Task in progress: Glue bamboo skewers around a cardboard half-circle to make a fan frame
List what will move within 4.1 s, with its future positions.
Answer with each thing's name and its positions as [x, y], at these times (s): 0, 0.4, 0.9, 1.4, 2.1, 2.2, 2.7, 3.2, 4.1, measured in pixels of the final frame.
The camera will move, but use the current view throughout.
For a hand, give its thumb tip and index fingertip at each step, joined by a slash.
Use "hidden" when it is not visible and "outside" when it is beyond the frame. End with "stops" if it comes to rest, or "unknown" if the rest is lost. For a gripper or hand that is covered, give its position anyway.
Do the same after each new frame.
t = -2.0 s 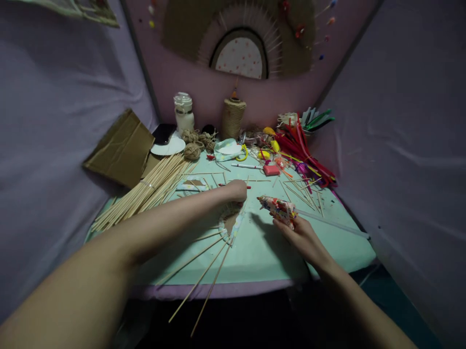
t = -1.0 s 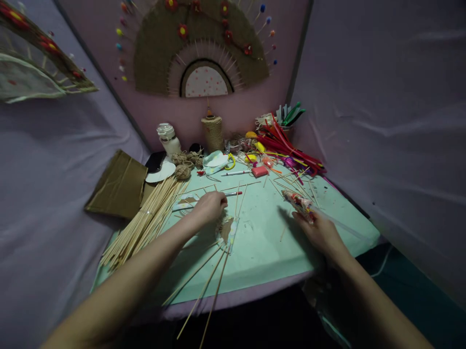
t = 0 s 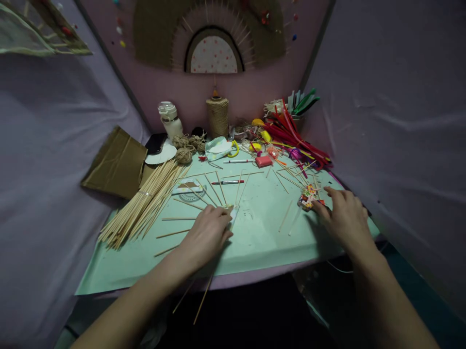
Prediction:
left hand: [228, 231]/[230, 226] [233, 241]/[235, 232] [235, 241]/[235, 233] [235, 241]/[234, 234] [234, 239]/[234, 235] [234, 239]/[234, 236] [234, 240]/[234, 237] [190, 173]/[193, 173] [192, 148]/[192, 145]
right hand: [312, 199]/[320, 188] [243, 192]/[241, 191] [234, 196]/[234, 194] [233, 197]/[234, 196] [233, 197]/[233, 196] [233, 198]/[233, 196] [233, 195]/[234, 192] [258, 199]/[258, 198] [322, 213]/[326, 206]

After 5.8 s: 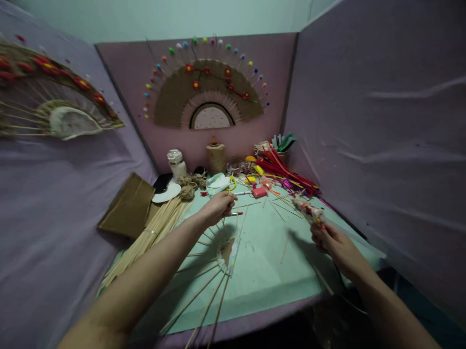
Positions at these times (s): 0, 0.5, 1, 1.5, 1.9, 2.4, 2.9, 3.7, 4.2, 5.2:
colorful patterned glue gun: [309, 211] [315, 199] [305, 211] [272, 207] [267, 215] [263, 221] [259, 222] [245, 231] stops
bamboo skewer: [230, 197] [316, 260] [225, 239] [207, 205] [225, 227] stops
left hand: [238, 200]/[237, 199] [301, 273]/[303, 278] [230, 217]/[234, 226] [210, 206]/[211, 208] [229, 219]/[232, 220] [230, 223]/[233, 222] [231, 213]/[235, 218] [228, 209]/[227, 217] [228, 212]/[226, 224] [229, 214]/[226, 225]
right hand: [311, 226]/[311, 233] [313, 209]/[316, 218] [301, 225]/[305, 232] [265, 220]/[273, 223] [261, 227]/[268, 231] [257, 235]/[264, 239] [254, 236]/[260, 240] [243, 240]/[256, 247] stops

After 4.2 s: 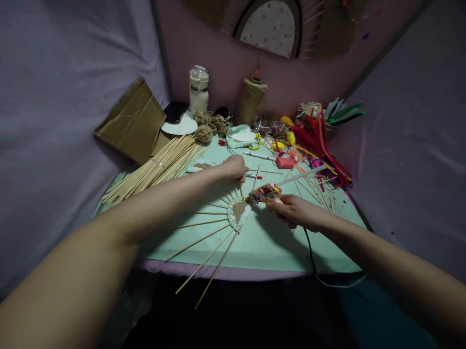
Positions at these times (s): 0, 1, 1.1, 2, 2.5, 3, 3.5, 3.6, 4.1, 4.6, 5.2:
colorful patterned glue gun: [265, 195] [264, 194] [264, 194] [264, 194] [264, 196] [264, 199] [270, 200] [271, 201] [274, 207] [280, 209] [290, 210]
bamboo skewer: [241, 184] [238, 185] [238, 185] [238, 186] [237, 186] [239, 186] [242, 186] [242, 186] [247, 187] [251, 188] [275, 170]
left hand: [249, 170]/[243, 181] [250, 172]/[243, 183] [249, 172]/[243, 183] [249, 172]/[244, 182] [250, 171]/[244, 182] [252, 170]/[245, 180] [252, 170]/[246, 181] [253, 171]/[246, 181] [251, 176]/[246, 183] [250, 181]/[245, 180] [245, 167]/[244, 166]
right hand: [264, 203]/[274, 213] [262, 204]/[279, 214] [262, 205]/[278, 214] [263, 206]/[277, 214] [263, 208]/[279, 217] [264, 209]/[281, 219] [268, 210]/[282, 221] [270, 210]/[285, 223] [272, 217]/[287, 232] [276, 219]/[290, 233] [286, 221]/[282, 229]

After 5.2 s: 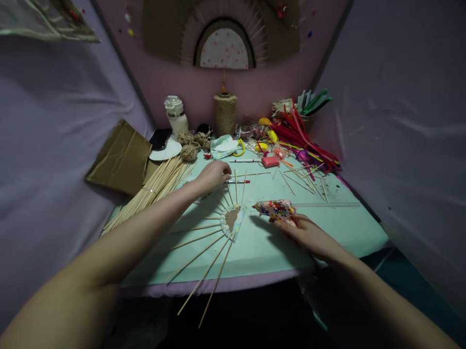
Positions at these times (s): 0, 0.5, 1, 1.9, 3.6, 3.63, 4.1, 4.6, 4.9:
colorful patterned glue gun: [276, 209] [274, 214] [275, 214] [275, 215] [275, 215] [275, 215] [277, 215] [320, 195] [322, 198]
left hand: [229, 177]/[229, 175] [239, 196]/[240, 195] [238, 197]/[237, 197] [237, 197]/[235, 199] [238, 196]/[236, 199] [238, 196]/[236, 200] [246, 210]/[243, 202] [278, 314]/[278, 271] [279, 317]/[281, 279]
right hand: [273, 221]/[274, 229] [272, 224]/[261, 214] [273, 225]/[261, 215] [273, 226]/[263, 219] [273, 227]/[263, 217] [273, 227]/[263, 217] [275, 227]/[266, 216] [315, 208]/[313, 206] [320, 208]/[322, 202]

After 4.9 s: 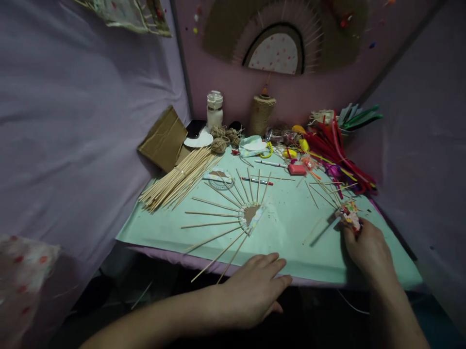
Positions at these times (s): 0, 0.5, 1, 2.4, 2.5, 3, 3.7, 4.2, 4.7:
left hand: [284, 312]/[292, 279] [280, 316]/[287, 282] [277, 314]/[286, 281] [277, 315]/[284, 278] [276, 314]/[284, 278] [277, 314]/[284, 277] [278, 314]/[283, 279] [278, 315]/[282, 279] [278, 314]/[287, 283]
right hand: [345, 225]/[348, 220] [340, 225]/[349, 212] [274, 209]/[270, 198] [257, 198]/[253, 191] [256, 198]/[252, 193] [250, 200]/[246, 194] [243, 205]/[237, 201] [240, 209]/[234, 206] [236, 218]/[230, 212]

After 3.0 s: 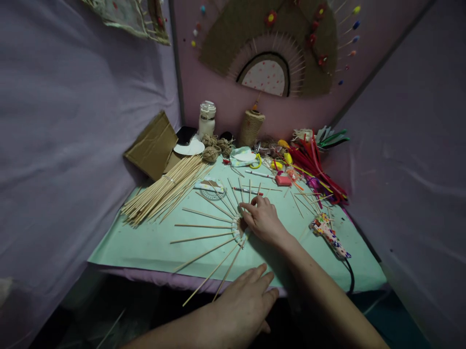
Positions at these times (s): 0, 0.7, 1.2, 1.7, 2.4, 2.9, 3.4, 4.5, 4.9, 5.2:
left hand: [275, 331]/[279, 290] [276, 332]/[278, 292] [276, 333]/[278, 293] [276, 332]/[283, 296] [274, 330]/[279, 298] [274, 328]/[278, 299] [273, 328]/[277, 299] [254, 325]/[273, 285] [252, 326]/[270, 286] [246, 329]/[265, 289]
right hand: [244, 211]/[239, 205] [238, 217]/[231, 212] [234, 221]/[228, 217] [231, 230]/[224, 224] [234, 244]/[225, 237] [240, 253]/[230, 246] [246, 259]/[235, 255] [276, 202]/[272, 194] [272, 199]/[269, 191] [271, 204]/[269, 196]

